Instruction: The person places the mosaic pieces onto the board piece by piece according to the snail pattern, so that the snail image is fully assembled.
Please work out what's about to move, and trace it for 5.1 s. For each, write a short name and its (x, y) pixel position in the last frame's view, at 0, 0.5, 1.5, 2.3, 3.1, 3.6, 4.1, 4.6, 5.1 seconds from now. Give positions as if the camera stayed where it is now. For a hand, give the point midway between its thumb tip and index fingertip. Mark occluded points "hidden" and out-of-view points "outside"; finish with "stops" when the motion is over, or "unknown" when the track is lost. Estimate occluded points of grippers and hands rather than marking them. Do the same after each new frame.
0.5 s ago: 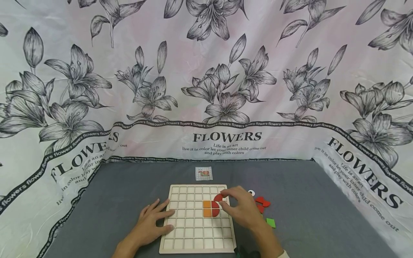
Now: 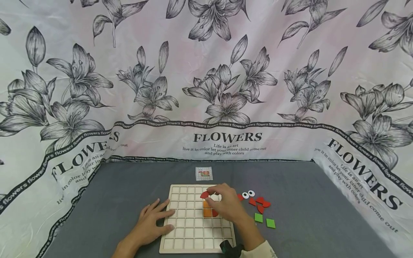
red quarter-circle tile: (205, 195) (200, 200) (199, 205) stops
right hand: (209, 196) (204, 199) (204, 202) (229, 185) (261, 188) (264, 198) (264, 208) stops

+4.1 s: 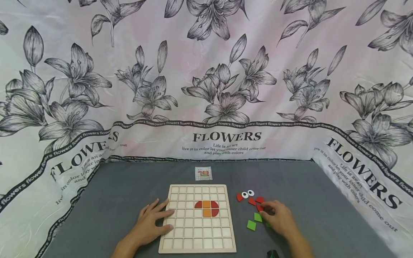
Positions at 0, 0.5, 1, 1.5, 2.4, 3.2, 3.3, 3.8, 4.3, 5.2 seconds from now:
red quarter-circle tile: (259, 208) (260, 208) (259, 208) (260, 207) (247, 196) (204, 198) (202, 199) (199, 207) (198, 211) (198, 211)
right hand: (263, 208) (266, 208) (263, 210) (264, 210) (249, 198) (208, 199) (206, 200) (203, 207) (203, 212) (203, 211)

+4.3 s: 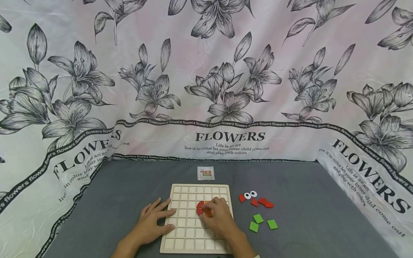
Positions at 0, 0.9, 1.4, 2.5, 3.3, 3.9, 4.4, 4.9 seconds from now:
red quarter-circle tile: (269, 205) (269, 205) (269, 205) (269, 205) (269, 205) (269, 206) (271, 202) (265, 196)
right hand: (205, 212) (205, 212) (208, 206) (262, 189) (269, 201) (272, 203) (271, 201) (264, 194)

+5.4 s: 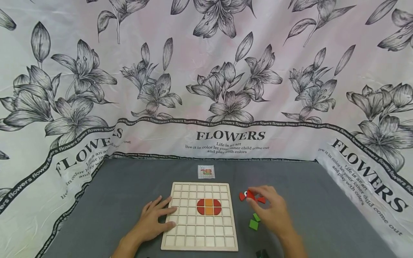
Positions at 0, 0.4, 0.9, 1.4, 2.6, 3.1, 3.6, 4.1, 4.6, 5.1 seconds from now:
red quarter-circle tile: (250, 195) (234, 201) (222, 211) (219, 219) stops
green square tile: (272, 222) (272, 222) (272, 222) (272, 222) (272, 222) (272, 222) (272, 222) (272, 222) (272, 221) (265, 212)
right hand: (249, 194) (233, 200) (222, 210) (219, 217) (225, 210) (249, 202) (268, 207) (271, 219) (271, 221) (263, 212)

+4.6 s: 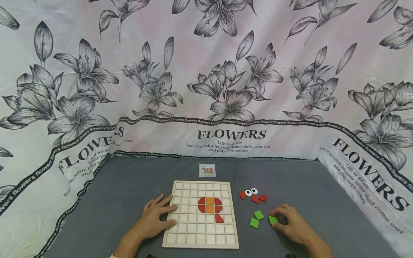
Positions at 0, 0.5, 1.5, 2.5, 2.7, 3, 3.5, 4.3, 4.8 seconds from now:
green square tile: (273, 219) (266, 210) (223, 205) (212, 216) stops
right hand: (272, 219) (264, 210) (223, 207) (213, 216) (212, 217) (212, 217) (213, 215) (243, 203) (256, 212)

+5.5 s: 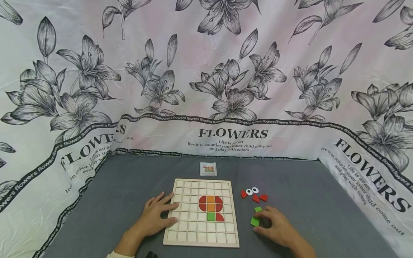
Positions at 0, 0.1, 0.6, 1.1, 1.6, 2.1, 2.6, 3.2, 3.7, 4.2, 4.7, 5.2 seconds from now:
green square tile: (255, 221) (255, 221) (255, 218) (252, 212) (235, 207) (213, 207) (204, 213) (203, 215) stops
right hand: (255, 222) (255, 222) (255, 218) (252, 212) (236, 208) (215, 207) (206, 213) (205, 215) (205, 214) (216, 204) (250, 192) (266, 194)

